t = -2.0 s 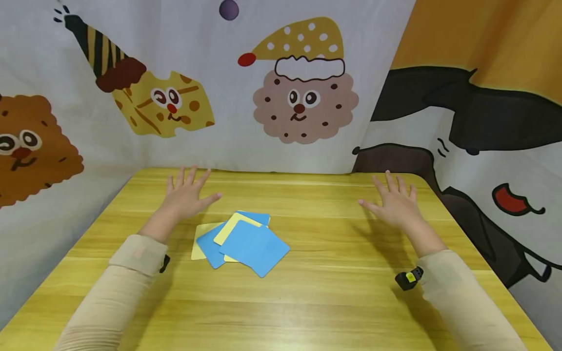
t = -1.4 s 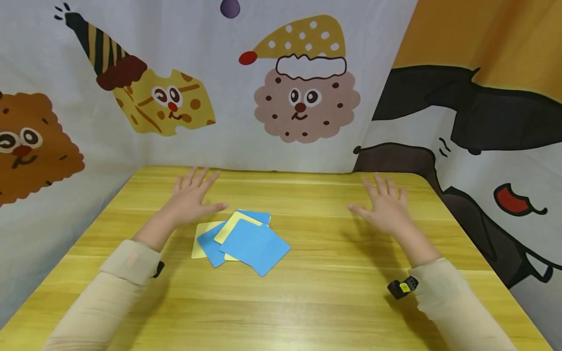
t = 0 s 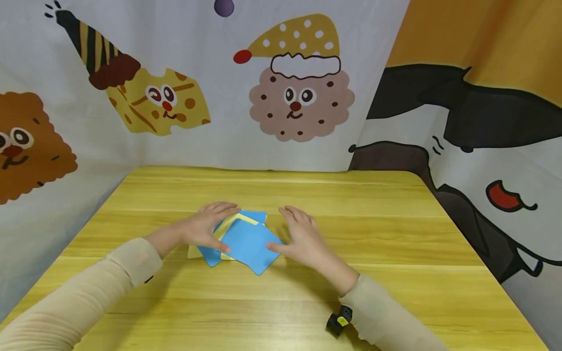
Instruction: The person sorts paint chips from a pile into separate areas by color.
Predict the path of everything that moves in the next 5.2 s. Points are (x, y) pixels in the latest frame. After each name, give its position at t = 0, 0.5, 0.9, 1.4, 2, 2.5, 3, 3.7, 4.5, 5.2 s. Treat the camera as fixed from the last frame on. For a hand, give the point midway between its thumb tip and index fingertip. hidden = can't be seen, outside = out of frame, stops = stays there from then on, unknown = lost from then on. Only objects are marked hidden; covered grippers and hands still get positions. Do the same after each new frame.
blue paint chip: (241, 240) (241, 240) (241, 240) (240, 241) (240, 240) (245, 238) (265, 236) (294, 231) (314, 217) (315, 215)
left hand: (236, 230) (238, 238) (239, 239) (239, 240) (238, 239) (242, 236) (263, 234) (291, 229) (310, 218) (310, 215)
right hand: (274, 227) (256, 241) (251, 247) (249, 247) (250, 245) (256, 240) (277, 238) (306, 232) (323, 219) (324, 216)

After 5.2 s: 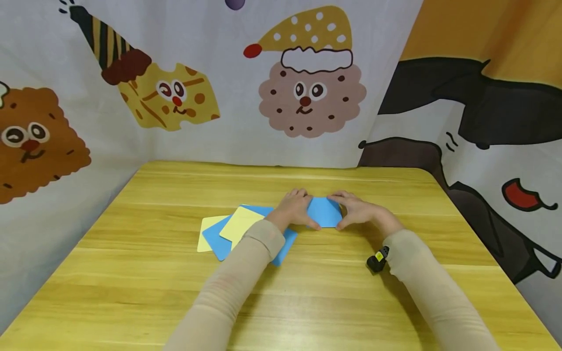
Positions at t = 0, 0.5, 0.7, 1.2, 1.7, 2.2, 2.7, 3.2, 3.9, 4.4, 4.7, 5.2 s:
left hand: (319, 212) (319, 212) (317, 210) (316, 211) (300, 220) (287, 232) (272, 238) (266, 240) (269, 240) (271, 241) (271, 241) (281, 237)
right hand: (333, 213) (333, 214) (333, 214) (330, 211) (322, 218) (304, 230) (287, 244) (282, 250) (283, 246) (283, 247) (284, 247) (296, 242)

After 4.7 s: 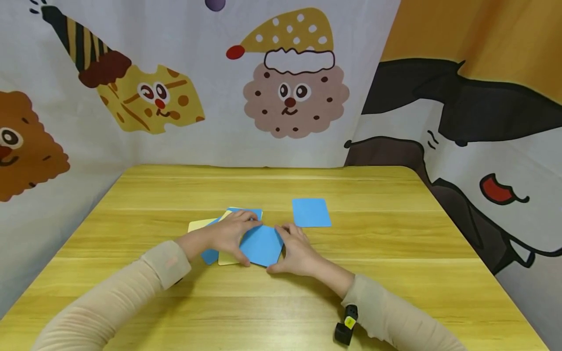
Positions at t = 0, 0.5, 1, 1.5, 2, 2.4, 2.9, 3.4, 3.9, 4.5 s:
blue paint chip: (261, 245) (272, 239) (289, 233) (307, 224) (315, 214) (313, 212) stops
left hand: (259, 243) (269, 238) (286, 232) (302, 223) (311, 213) (308, 211) (308, 212) (307, 210) (303, 207) (289, 214)
right hand: (272, 248) (283, 242) (301, 234) (316, 224) (325, 214) (322, 213) (321, 213) (320, 212) (312, 208) (296, 215)

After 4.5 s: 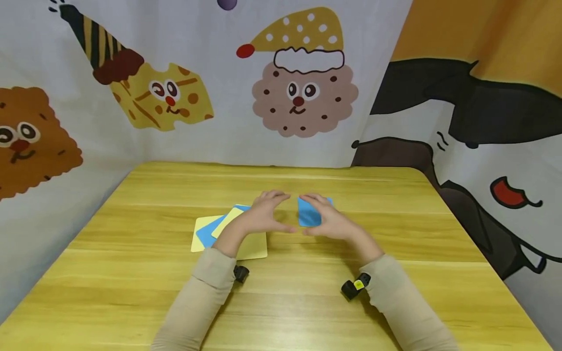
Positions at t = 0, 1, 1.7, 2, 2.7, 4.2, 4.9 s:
yellow paint chip: (251, 244) (251, 244) (251, 244) (244, 242) (246, 240) (309, 253) (322, 256)
left hand: (295, 212) (246, 230) (233, 241) (235, 244) (238, 244) (302, 255) (317, 258)
right hand: (302, 214) (271, 232) (259, 241) (260, 239) (260, 239) (324, 253) (338, 257)

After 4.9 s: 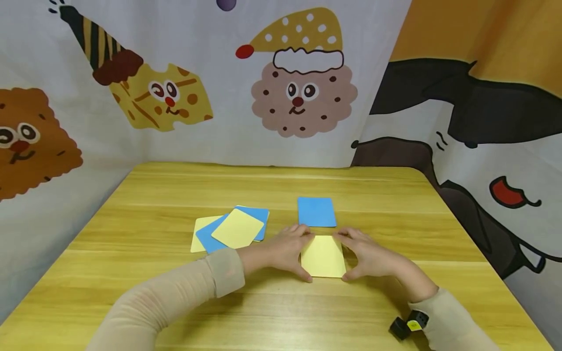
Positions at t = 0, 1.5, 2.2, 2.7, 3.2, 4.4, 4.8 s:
left hand: (316, 258) (270, 236) (234, 223) (234, 227) stops
right hand: (338, 257) (314, 233) (279, 233) (258, 235) (249, 235) stops

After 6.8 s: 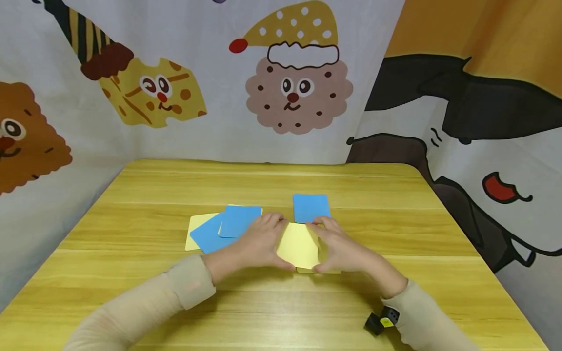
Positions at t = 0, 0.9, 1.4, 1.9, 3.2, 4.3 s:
yellow paint chip: (299, 245) (318, 252) stops
left hand: (293, 245) (311, 254) (311, 254) (305, 239) (252, 207) (234, 215)
right hand: (311, 247) (332, 254) (333, 255) (330, 250) (285, 226) (255, 224)

